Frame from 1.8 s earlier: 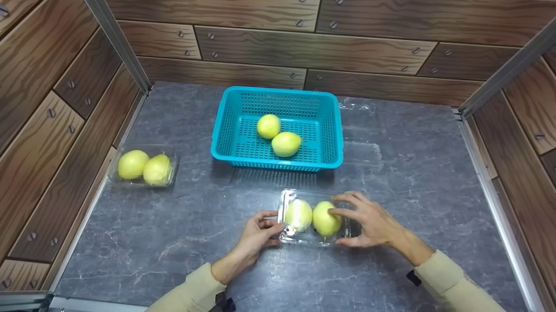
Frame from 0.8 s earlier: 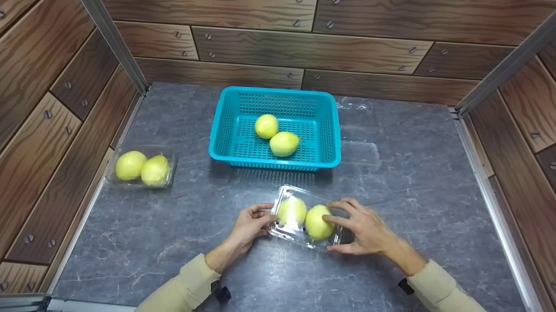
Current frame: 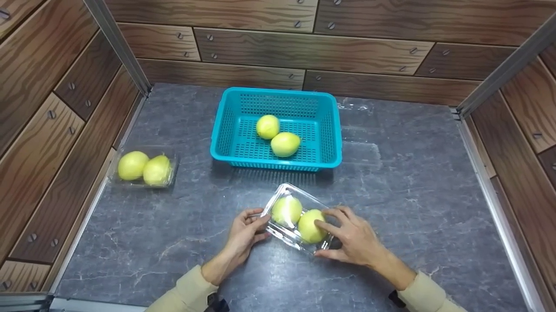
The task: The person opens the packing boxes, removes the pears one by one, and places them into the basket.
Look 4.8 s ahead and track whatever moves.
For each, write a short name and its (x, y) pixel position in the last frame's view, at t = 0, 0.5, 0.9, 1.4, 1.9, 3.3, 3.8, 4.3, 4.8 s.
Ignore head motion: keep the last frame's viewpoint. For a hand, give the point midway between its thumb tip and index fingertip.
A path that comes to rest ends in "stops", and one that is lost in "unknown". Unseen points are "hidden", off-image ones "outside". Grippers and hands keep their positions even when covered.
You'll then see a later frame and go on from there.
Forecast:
yellow-green pear: (287, 211) (285, 208) (286, 204) (286, 201) stops
left hand: (275, 217) (276, 223) (279, 225) (282, 226) stops
right hand: (321, 241) (318, 241) (315, 237) (313, 236) (311, 236) (331, 229) (332, 234) (327, 238) (317, 244)

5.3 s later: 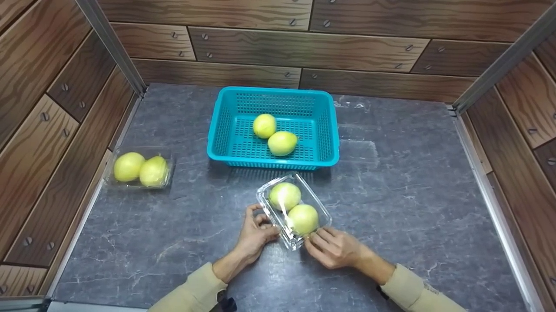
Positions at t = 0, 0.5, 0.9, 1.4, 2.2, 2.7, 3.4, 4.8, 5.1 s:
left hand: (281, 220) (282, 220) (283, 219) (283, 221) (284, 223) (282, 221) (273, 190) (297, 187) (294, 190)
right hand: (314, 243) (316, 243) (317, 243) (318, 245) (328, 232) (340, 229) (346, 227) stops

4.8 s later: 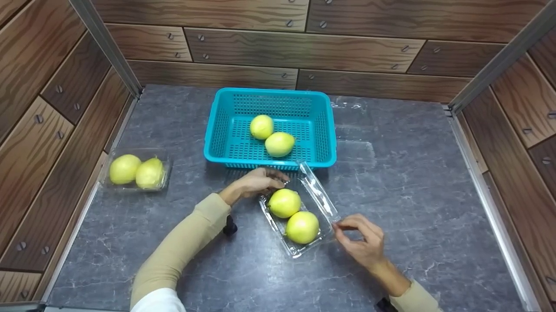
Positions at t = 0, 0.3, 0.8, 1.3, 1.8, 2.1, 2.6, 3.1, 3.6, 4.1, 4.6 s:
clear plastic clamshell box: (301, 213) (300, 214) (301, 214) (301, 216) (299, 219) (300, 220) (297, 223) (296, 227) (296, 229) (296, 229) (297, 224)
yellow-green pear: (285, 204) (284, 206) (283, 213) (282, 222) (283, 231) (283, 235) (280, 244) (279, 250) (279, 252) (280, 250) (281, 243)
yellow-green pear: (302, 227) (304, 229) (307, 231) (311, 232) (313, 234) (314, 237) (311, 244) (310, 249) (310, 251) (311, 248) (312, 241)
left hand: (295, 188) (292, 191) (285, 199) (280, 211) (278, 222) (277, 227) (274, 234) (272, 240) (272, 243) (273, 241) (274, 234)
right hand: (343, 227) (345, 225) (348, 218) (349, 209) (347, 203) (344, 199) (339, 194) (334, 193) (332, 194) stops

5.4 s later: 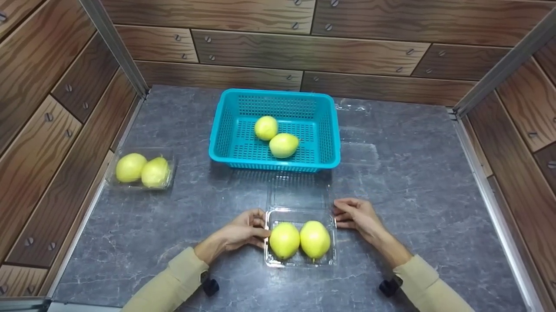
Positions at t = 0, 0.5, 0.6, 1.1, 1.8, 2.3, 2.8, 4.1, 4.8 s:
yellow-green pear: (284, 240) (284, 240) (284, 240) (284, 240) (284, 240) (284, 240) (285, 241) (287, 236) (273, 202)
left hand: (278, 231) (277, 231) (277, 231) (277, 231) (276, 216) (291, 232) (291, 247) (299, 242) (285, 211)
right hand: (340, 206) (344, 220) (343, 222) (340, 228) stops

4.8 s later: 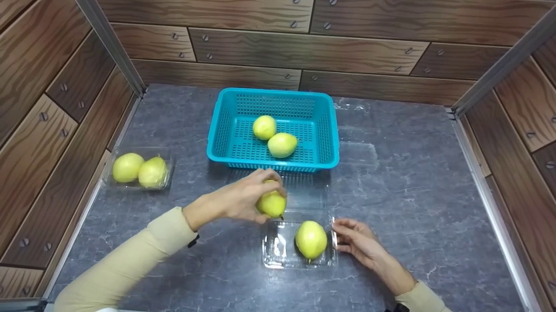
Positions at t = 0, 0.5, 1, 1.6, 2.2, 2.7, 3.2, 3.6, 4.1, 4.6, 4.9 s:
yellow-green pear: (271, 202) (258, 195) (262, 175) (269, 151) (272, 143) (271, 146) (271, 148) (271, 148) (264, 152) stops
left hand: (283, 212) (272, 205) (276, 185) (283, 159) (285, 150) (285, 153) (285, 154) (285, 154) (291, 149) (305, 169) (314, 190)

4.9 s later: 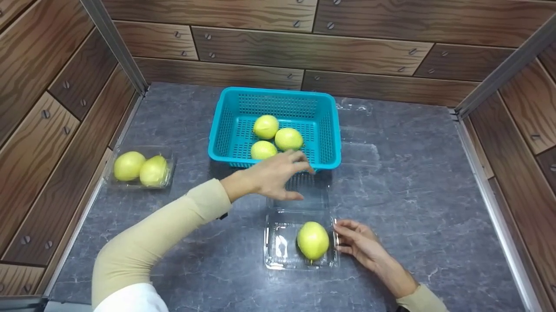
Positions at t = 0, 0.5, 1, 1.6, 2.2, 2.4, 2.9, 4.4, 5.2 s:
yellow-green pear: (313, 240) (313, 240) (313, 240) (314, 244) (316, 244) (317, 244) (317, 243) (308, 162) (302, 146)
left hand: (316, 190) (321, 221) (323, 240) (322, 249) (325, 251) (325, 251) (325, 251) (319, 171) (314, 155)

